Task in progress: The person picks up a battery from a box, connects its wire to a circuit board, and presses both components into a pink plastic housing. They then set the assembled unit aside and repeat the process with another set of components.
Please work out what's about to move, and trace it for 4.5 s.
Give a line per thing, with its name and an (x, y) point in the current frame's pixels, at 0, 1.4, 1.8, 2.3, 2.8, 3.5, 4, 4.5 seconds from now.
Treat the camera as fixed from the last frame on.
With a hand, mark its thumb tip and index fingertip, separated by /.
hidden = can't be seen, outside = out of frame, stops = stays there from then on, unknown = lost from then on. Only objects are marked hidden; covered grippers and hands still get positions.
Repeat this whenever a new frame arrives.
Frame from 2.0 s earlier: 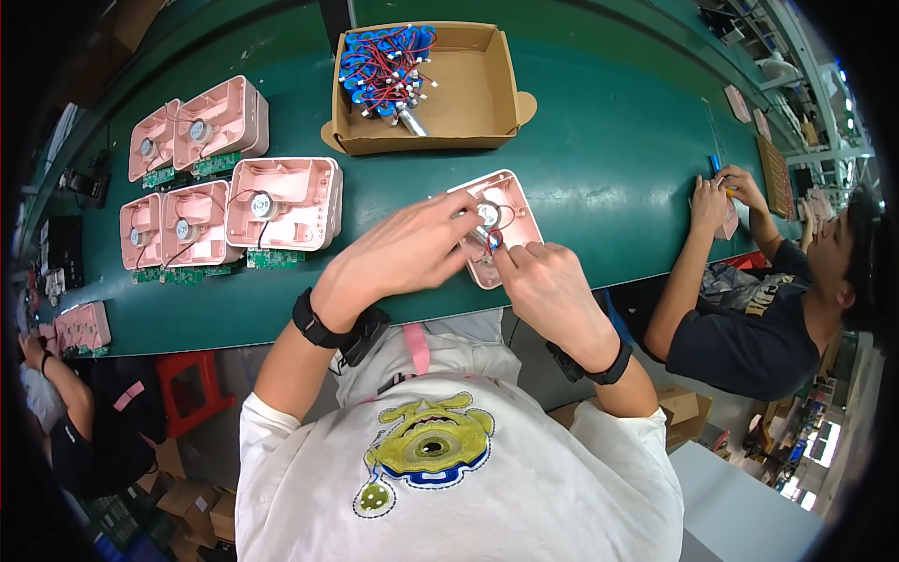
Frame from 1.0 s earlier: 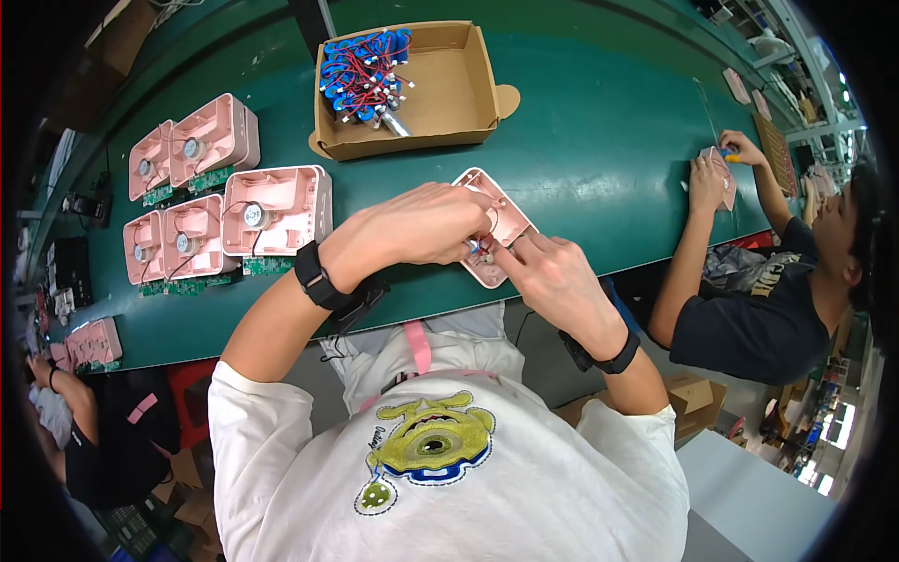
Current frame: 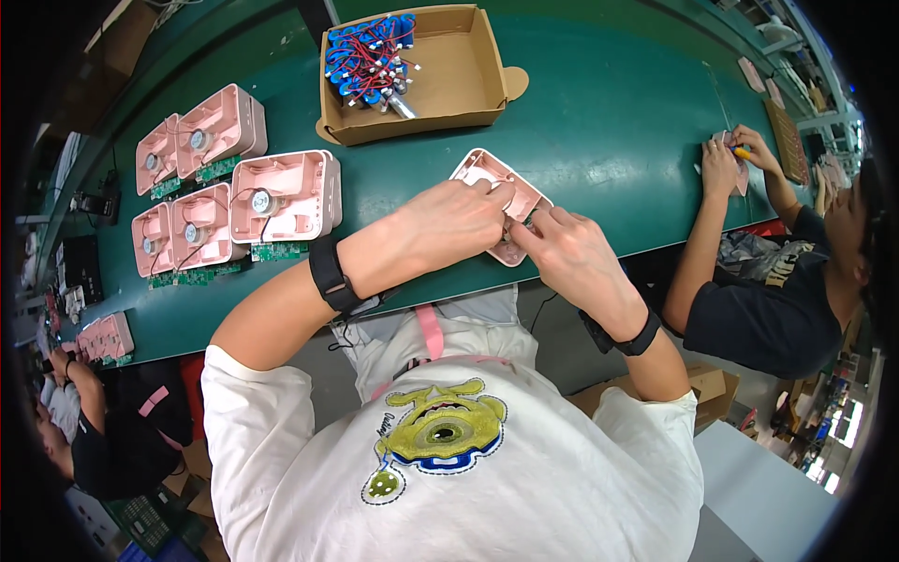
pink plastic housing: (501, 205) (498, 208) (494, 211) (603, 135) (592, 133) stops
pink plastic housing: (284, 197) (284, 197) (284, 197) (284, 197) (287, 190) (372, 206) (373, 214) (373, 214)
pink plastic housing: hidden hidden hidden hidden (300, 204) (389, 214) stops
green circuit board: (279, 250) (279, 250) (279, 250) (279, 250) (277, 237) (315, 208) (317, 196) (314, 209)
blue battery with wires: hidden (505, 238) (503, 235) (590, 127) (579, 125) (579, 125) (579, 125) hidden
green circuit board: hidden (535, 200) (527, 229) (568, 194) (609, 159) (609, 159) (609, 159) hidden
left hand: (479, 231)/(476, 217) (473, 238)/(484, 231) (458, 261)/(473, 243) (281, 275)/(251, 262) (307, 234)/(286, 222) (329, 222)/(328, 200) (328, 203)/(319, 192) (340, 200)/(325, 188)
right hand: (538, 243)/(525, 231) (548, 236)/(535, 223) (534, 247)/(538, 219) (603, 169)/(621, 150) (329, 238)/(297, 167) (422, 262)/(412, 226) (384, 165)/(390, 142) (388, 138)/(367, 142)

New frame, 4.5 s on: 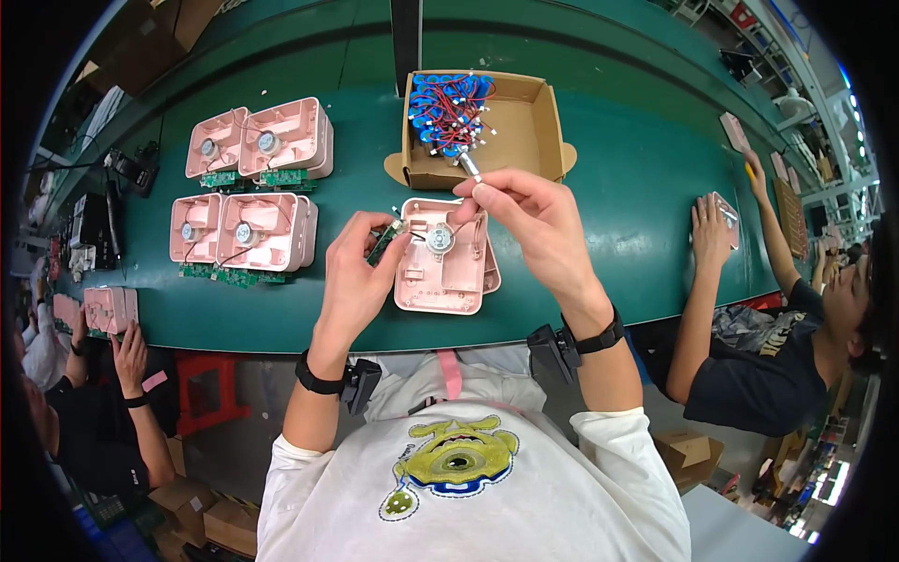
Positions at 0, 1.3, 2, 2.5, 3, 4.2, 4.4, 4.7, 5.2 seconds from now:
green circuit board: (385, 240) (391, 247) (403, 246) (406, 249) (412, 252) (394, 256) stops
left hand: (405, 237)/(392, 223) (403, 240)/(399, 227) (411, 244)/(412, 224) (414, 251)/(414, 228) (418, 256)/(418, 233) (404, 253)/(405, 232) (406, 253)/(405, 233) (402, 251)/(400, 233) (404, 254)/(396, 238)
right hand: (478, 192)/(454, 191) (436, 246)/(436, 236) (437, 249)/(433, 244) (440, 260)/(436, 256) (444, 267)/(435, 258) (488, 164)/(484, 153) (454, 149)/(448, 137) (447, 142)/(441, 136) (488, 61)/(476, 67)

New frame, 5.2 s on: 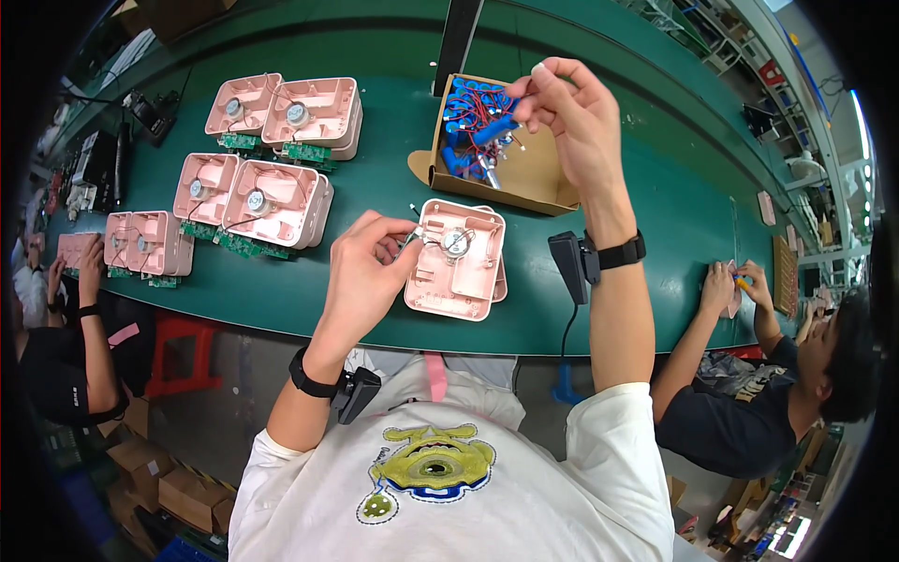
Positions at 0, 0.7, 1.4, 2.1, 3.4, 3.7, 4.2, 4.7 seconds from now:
green circuit board: (409, 240) (418, 234) (420, 232) (413, 229) (414, 238) (418, 253) (421, 272) hidden
blue battery with wires: (493, 131) (471, 170) (453, 205) (451, 206) hidden hidden hidden (462, 209)
left hand: (418, 246)/(412, 229) (422, 240)/(418, 223) (426, 239)/(423, 222) (420, 236)/(419, 215) (425, 246)/(426, 217) (433, 279)/(434, 234) (426, 321)/(447, 251) (434, 319)/(437, 272)
right hand: (537, 74)/(524, 77) (443, 232)/(452, 229) (442, 234)/(447, 236) (476, 210)/(463, 193) (454, 218)/(440, 204) (455, 219)/(440, 206) (459, 214)/(450, 201) (446, 269)/(453, 252)

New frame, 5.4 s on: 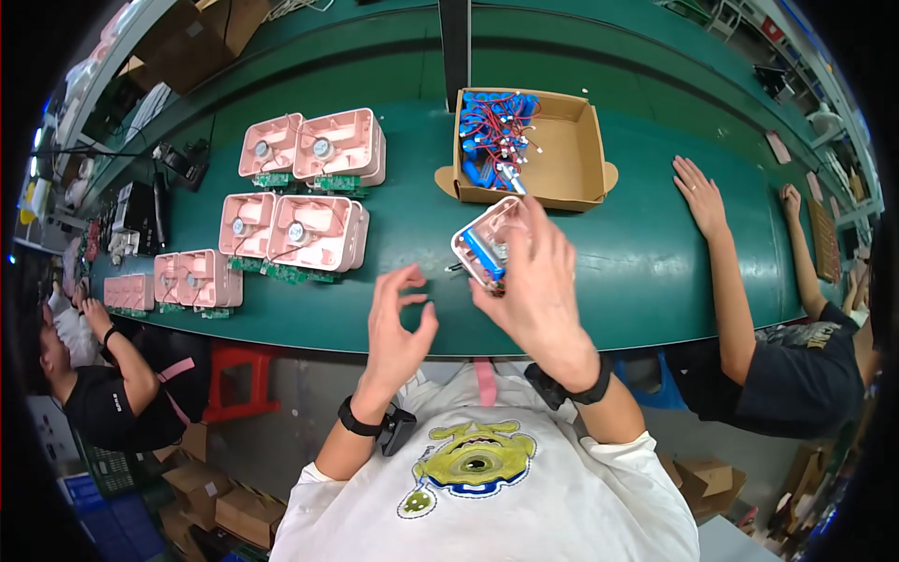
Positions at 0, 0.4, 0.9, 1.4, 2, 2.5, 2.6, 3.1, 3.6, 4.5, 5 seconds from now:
pink plastic housing: (499, 243) (660, 264) (666, 247) (666, 247) (666, 247) (666, 247) (666, 247) (666, 247) (666, 247) (666, 247) hidden
pink plastic housing: (501, 278) (501, 278) (513, 261) (509, 281) stops
green circuit board: hidden (488, 297) (463, 277) (456, 264) (460, 264) (470, 263) stops
blue battery with wires: (482, 254) (649, 247) (661, 231) (661, 231) (661, 231) (661, 231) (661, 231) (661, 231) (661, 231) hidden hidden
left hand: (438, 311)/(414, 261) (483, 284)/(450, 250) (482, 276)/(460, 240) (471, 272)/(454, 238) (476, 272)/(459, 252) (479, 273)/(467, 256) (481, 271)/(468, 256) (477, 272)/(472, 255) stops
right hand: (488, 278)/(512, 222) (644, 264)/(669, 235) (510, 259)/(501, 239) (512, 246)/(514, 245) (525, 246)/(522, 248) (516, 265)/(518, 263) (515, 266)/(518, 262) (502, 261)/(507, 258) (503, 262)/(506, 259) (505, 260)/(507, 256) (494, 174)/(497, 164)

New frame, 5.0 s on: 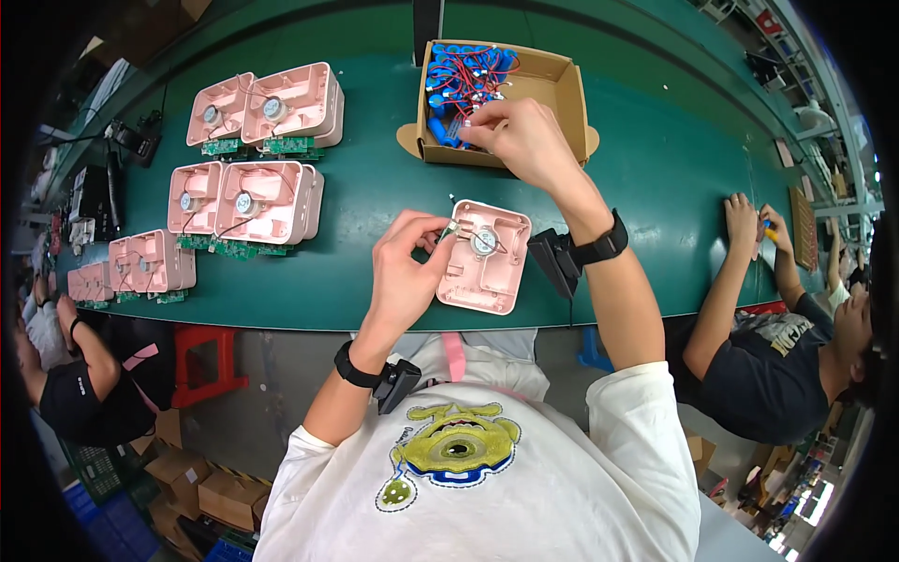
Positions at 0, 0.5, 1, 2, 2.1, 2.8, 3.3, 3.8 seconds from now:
blue battery with wires: hidden (490, 198) (487, 224) (468, 207) (467, 208) (472, 216) (469, 213) (476, 237)
left hand: (449, 240)/(446, 225) (447, 244)/(444, 227) (448, 246)/(444, 231) (453, 237)/(448, 226) (453, 237)/(448, 226) (458, 244)/(455, 233) (454, 237)/(451, 223) (482, 302)/(486, 286)
right hand: (468, 133)/(472, 123) (519, 119)/(501, 111) (512, 175)/(497, 168) (475, 228)/(478, 222) (476, 229)/(477, 224) (475, 235)/(478, 237) (484, 264)/(505, 212) (482, 299)/(519, 230)

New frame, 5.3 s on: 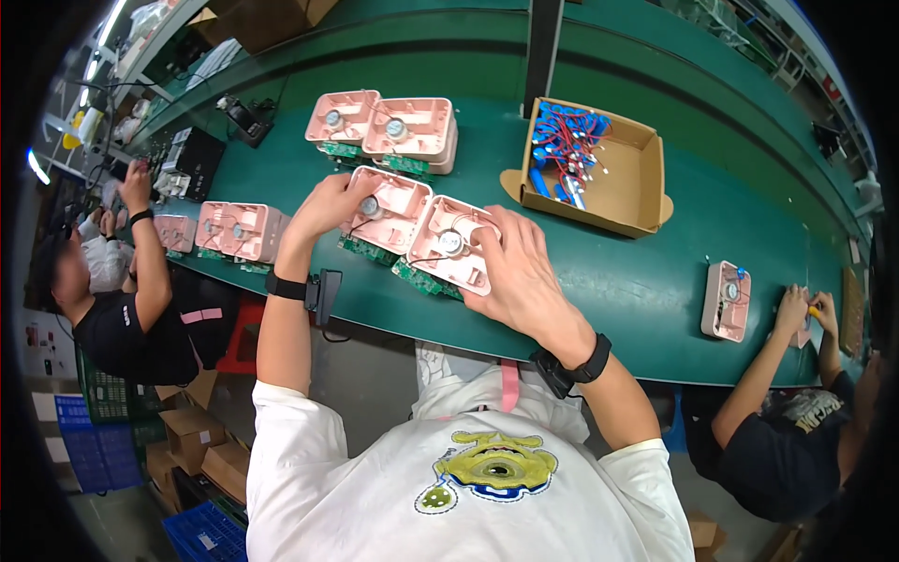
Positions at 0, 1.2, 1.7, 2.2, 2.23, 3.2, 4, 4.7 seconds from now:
pink plastic housing: (458, 244) (598, 324) (613, 319) stops
pink plastic housing: (462, 257) (490, 257) stops
green circuit board: (427, 282) hidden (570, 306) (577, 295) (580, 294) (597, 296) (600, 298) (591, 298)
left hand: (376, 179)/(363, 198) (567, 289)/(569, 265) (564, 317)/(571, 282) (566, 304)/(564, 286) (568, 303)/(566, 286) (583, 305)/(585, 290) stops
right hand: (474, 289)/(479, 231) (640, 301)/(635, 287) (660, 278)/(645, 261) (641, 299)/(635, 294) (640, 300)/(635, 295) (606, 302)/(611, 298) (602, 305)/(605, 302) (579, 185)/(569, 184)

